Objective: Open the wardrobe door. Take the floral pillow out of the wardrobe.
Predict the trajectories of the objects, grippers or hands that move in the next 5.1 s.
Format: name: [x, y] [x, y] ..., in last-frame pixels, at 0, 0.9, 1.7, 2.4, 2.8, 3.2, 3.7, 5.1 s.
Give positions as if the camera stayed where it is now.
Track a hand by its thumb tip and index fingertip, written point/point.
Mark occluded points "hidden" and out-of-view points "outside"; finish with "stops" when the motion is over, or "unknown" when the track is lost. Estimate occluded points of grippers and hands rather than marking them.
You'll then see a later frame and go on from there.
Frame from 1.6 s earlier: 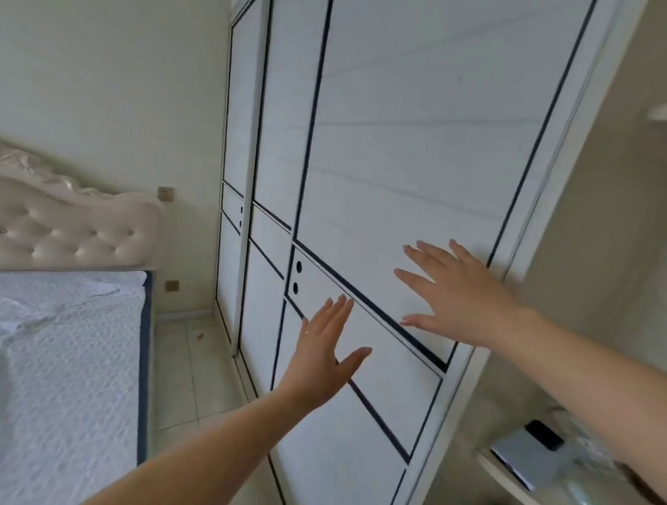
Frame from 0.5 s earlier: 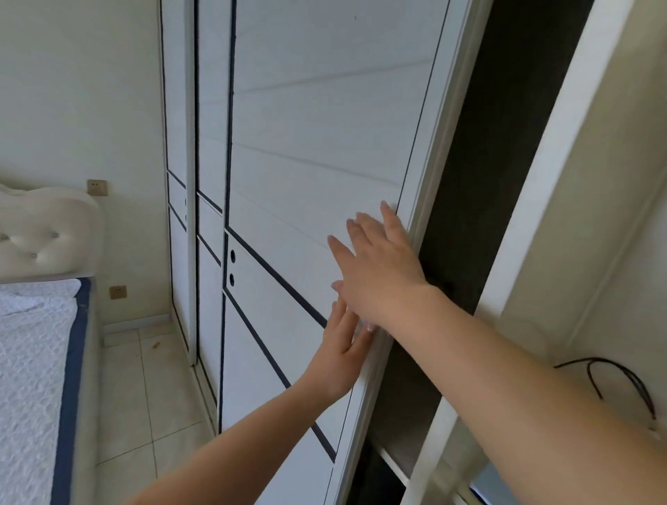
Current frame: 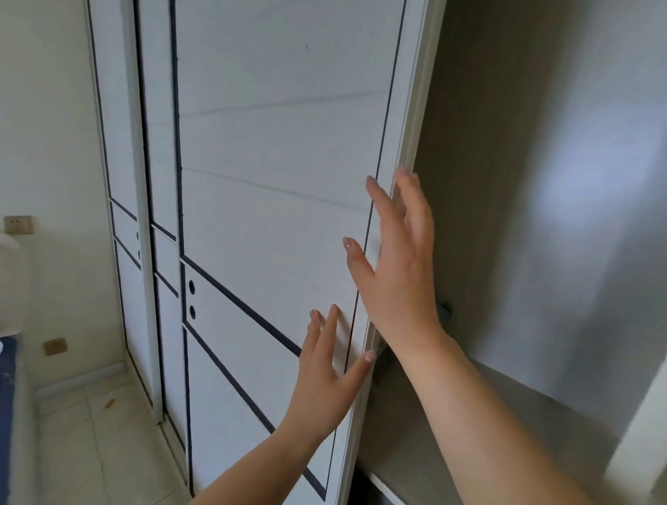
white sliding wardrobe door: [271, 234] [217, 213] [193, 200] [178, 200] [185, 196] stops
floral pillow: hidden [344, 297] [344, 297] [344, 297] [344, 297] [344, 297] [310, 274] [322, 201]
left hand: [379, 346]/[338, 298] [287, 267]/[269, 229] [235, 243]/[223, 213] [219, 241]/[207, 210] [213, 234]/[215, 217] [268, 244]/[268, 232] [278, 267]/[263, 287] [258, 190]/[256, 166]
right hand: [350, 233]/[369, 175] [273, 204]/[289, 190] [229, 217]/[238, 201] [215, 218]/[225, 202] [246, 219]/[251, 206] [298, 224]/[303, 214] [313, 246]/[333, 227] [360, 203]/[376, 200]

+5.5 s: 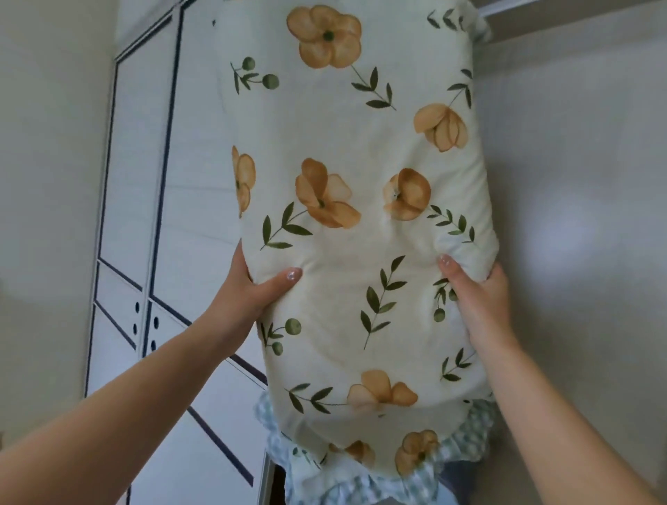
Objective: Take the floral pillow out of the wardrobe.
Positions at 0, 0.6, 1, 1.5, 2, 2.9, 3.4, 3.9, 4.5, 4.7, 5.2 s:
floral pillow: [370, 260] [1, 314] outside outside outside outside outside outside outside outside outside
left hand: [299, 274]/[278, 227] outside outside outside outside outside outside outside unknown
right hand: [437, 256]/[458, 248] [99, 282]/[126, 264] [57, 299]/[83, 282] outside outside outside outside outside outside outside outside

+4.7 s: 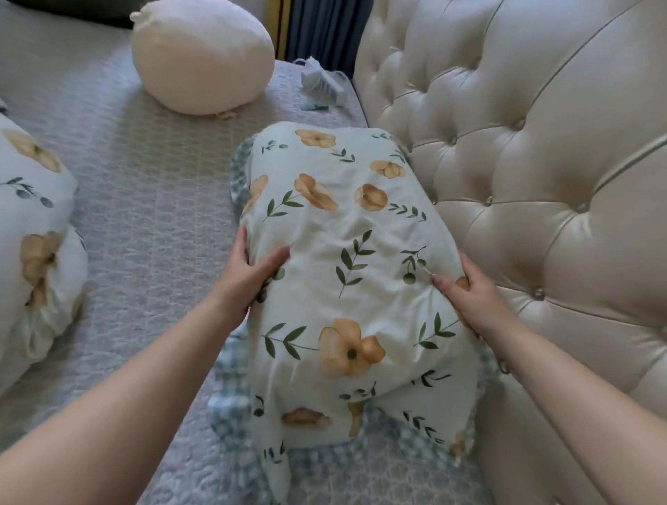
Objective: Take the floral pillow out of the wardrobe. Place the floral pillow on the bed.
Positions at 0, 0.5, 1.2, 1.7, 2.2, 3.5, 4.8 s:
floral pillow: [352, 266] [341, 249] [333, 230] [328, 199] [368, 210] hidden hidden
left hand: [292, 249]/[264, 219] [321, 254]/[285, 227] [333, 288]/[316, 234] [324, 245]/[312, 201] [401, 352]/[401, 327] unknown
right hand: [429, 274]/[433, 246] [404, 253]/[416, 232] [395, 273]/[377, 237] [383, 242]/[370, 214] [453, 364]/[464, 338] unknown

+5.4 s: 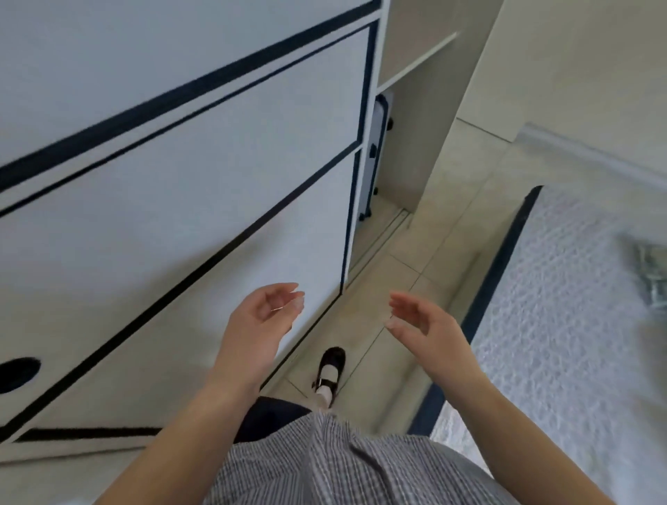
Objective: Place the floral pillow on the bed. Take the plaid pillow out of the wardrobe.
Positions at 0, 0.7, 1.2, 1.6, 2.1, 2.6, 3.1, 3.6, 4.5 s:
plaid pillow: hidden outside outside outside outside [265, 2] outside [408, 3] outside
left hand: [302, 299]/[302, 287] [430, 116]/[430, 110] [414, 65]/[413, 56] [362, 42]/[353, 33] [309, 6]/[293, 41] [296, 19]/[290, 34] [326, 24]/[311, 49] [400, 22]/[388, 41] outside
right hand: [382, 320]/[387, 292] [473, 128]/[475, 113] [436, 48]/[432, 30] outside outside outside outside outside/[382, 0] outside

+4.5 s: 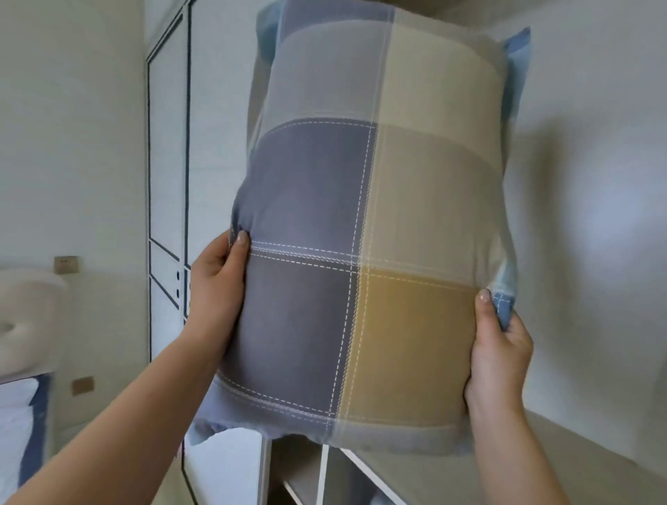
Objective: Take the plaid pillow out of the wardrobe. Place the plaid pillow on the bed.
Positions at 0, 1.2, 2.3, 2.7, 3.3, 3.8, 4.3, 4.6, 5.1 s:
plaid pillow: [365, 224] [78, 260] outside outside outside outside outside outside outside
left hand: [244, 232]/[258, 256] [15, 279]/[1, 276] outside outside outside outside outside outside [1, 292]/[2, 289]
right hand: [481, 292]/[472, 305] [128, 226]/[133, 237] outside outside outside outside outside outside [25, 278]/[24, 272]

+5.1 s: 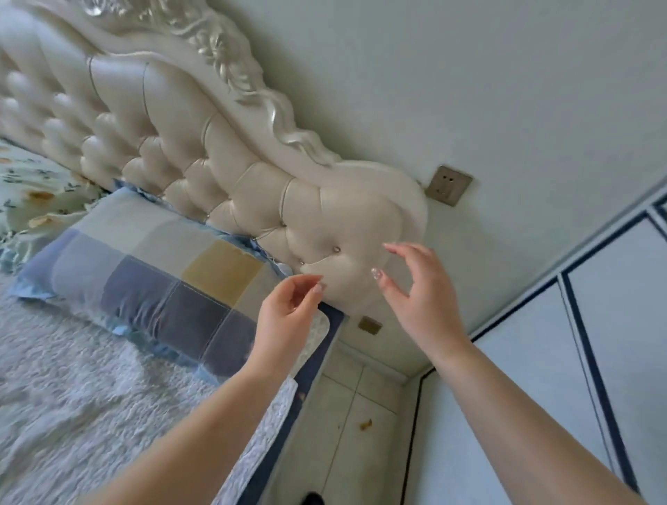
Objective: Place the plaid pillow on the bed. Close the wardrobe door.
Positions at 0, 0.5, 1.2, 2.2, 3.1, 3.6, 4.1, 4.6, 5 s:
left hand: [320, 284]/[324, 275] outside unknown
right hand: [374, 271]/[382, 246] outside unknown

